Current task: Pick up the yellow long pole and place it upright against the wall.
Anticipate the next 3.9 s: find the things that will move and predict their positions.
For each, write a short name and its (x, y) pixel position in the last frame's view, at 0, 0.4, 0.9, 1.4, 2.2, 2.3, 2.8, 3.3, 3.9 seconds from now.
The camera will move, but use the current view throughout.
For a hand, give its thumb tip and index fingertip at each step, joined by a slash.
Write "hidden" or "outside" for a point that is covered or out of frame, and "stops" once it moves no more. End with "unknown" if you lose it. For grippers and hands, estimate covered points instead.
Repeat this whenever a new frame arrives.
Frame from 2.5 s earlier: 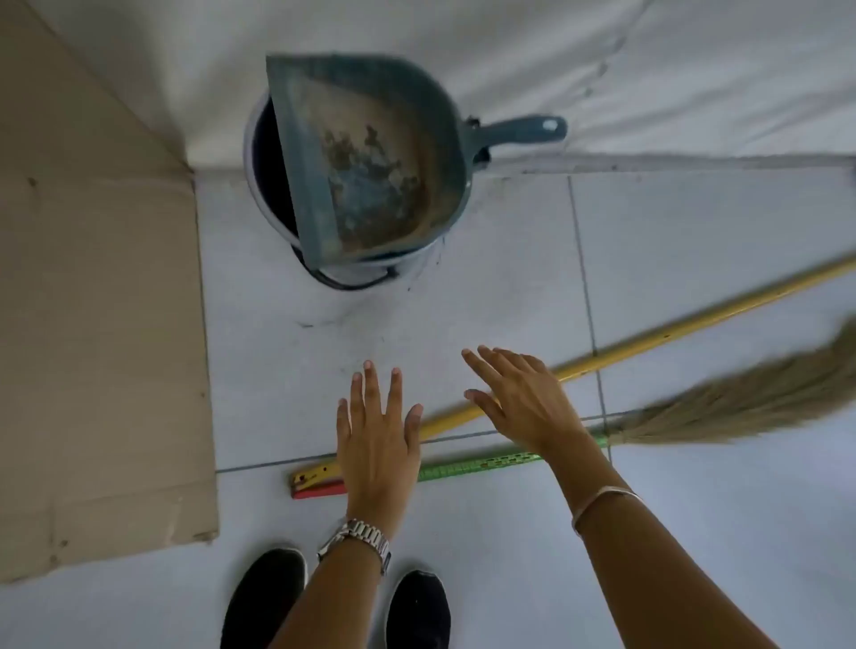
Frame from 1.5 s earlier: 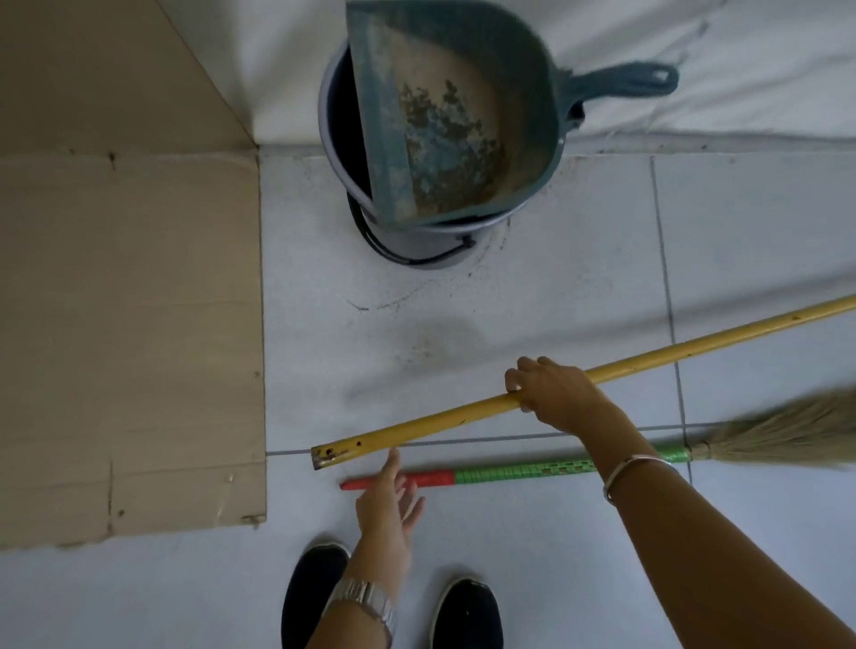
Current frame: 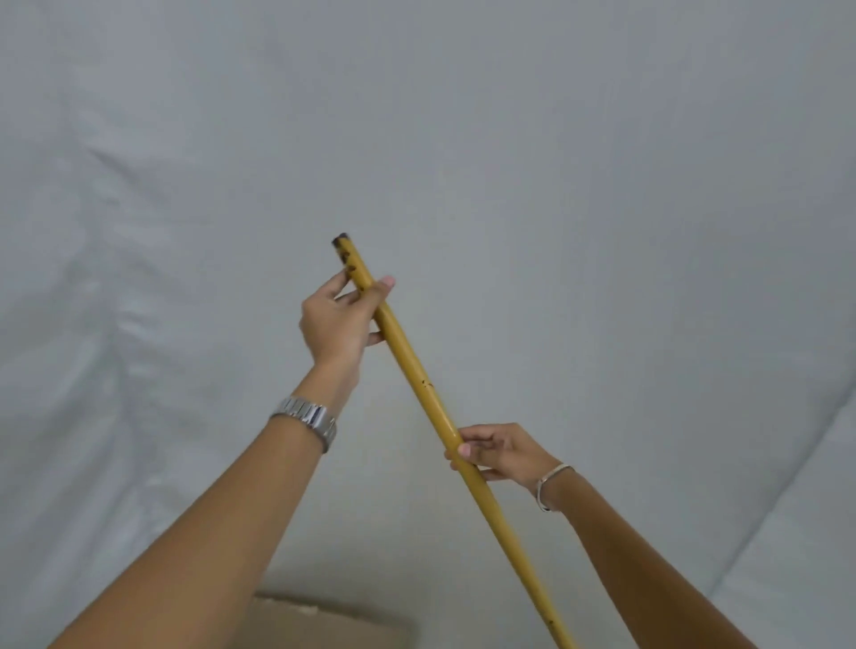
yellow long-pole mop: (484, 498) (538, 411) (599, 449) outside outside outside (675, 203) (112, 334) (140, 295)
left hand: (394, 278)/(358, 266) (491, 131)/(462, 101) (587, 277)/(567, 231) outside outside outside outside (229, 141)/(234, 60) (206, 214)/(210, 167)
right hand: (458, 452)/(447, 443) (522, 360)/(503, 355) (597, 545)/(598, 493) (832, 529)/(827, 480) outside outside (611, 341)/(579, 287) (221, 322)/(229, 288) (206, 327)/(214, 305)

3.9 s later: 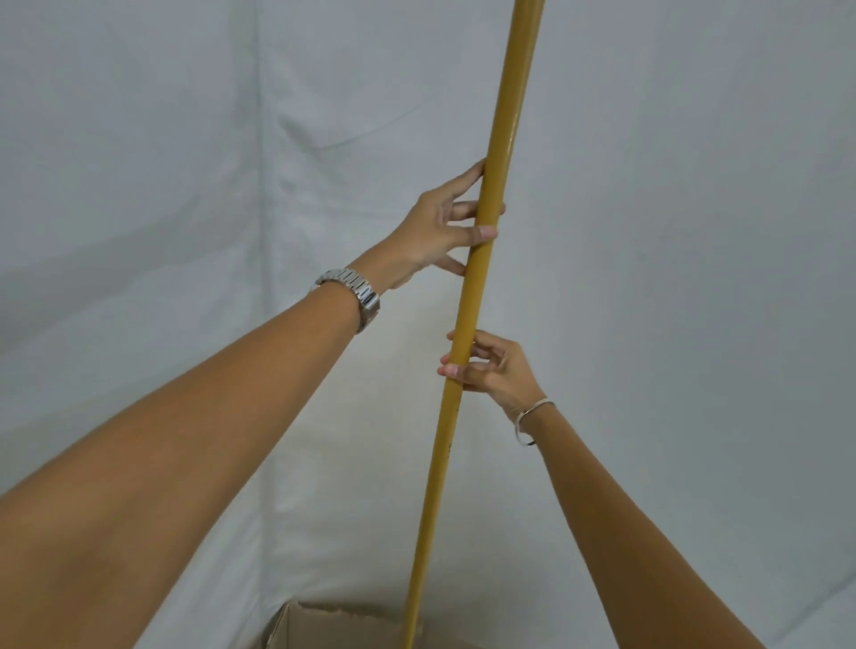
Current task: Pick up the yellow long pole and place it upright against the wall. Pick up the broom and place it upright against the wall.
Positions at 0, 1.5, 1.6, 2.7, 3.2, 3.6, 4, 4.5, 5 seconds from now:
yellow long-pole mop: (457, 355) (418, 393) stops
left hand: (494, 234)/(482, 166) (437, 320)/(447, 276) (464, 328)/(471, 284) outside outside outside outside outside outside
right hand: (445, 370)/(448, 339) (470, 397)/(469, 366) (497, 396)/(498, 363) outside outside outside outside outside outside

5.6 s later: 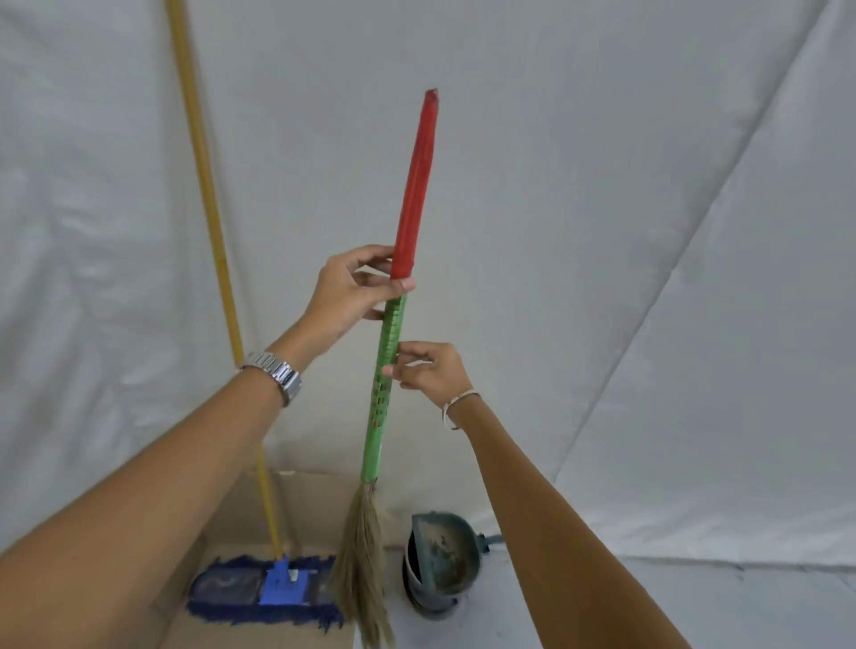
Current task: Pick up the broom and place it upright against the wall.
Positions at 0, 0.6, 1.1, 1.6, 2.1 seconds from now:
grass broom with red and green handle: (376, 435) (158, 408) (129, 423) (145, 420) (145, 417)
left hand: (414, 287)/(408, 256) (174, 274)/(167, 252) (139, 331)/(131, 316) (149, 356)/(132, 347) (139, 369)/(136, 347)
right hand: (385, 376)/(389, 355) (183, 361)/(187, 341) (149, 398)/(149, 383) (177, 407)/(158, 397) (172, 409)/(158, 389)

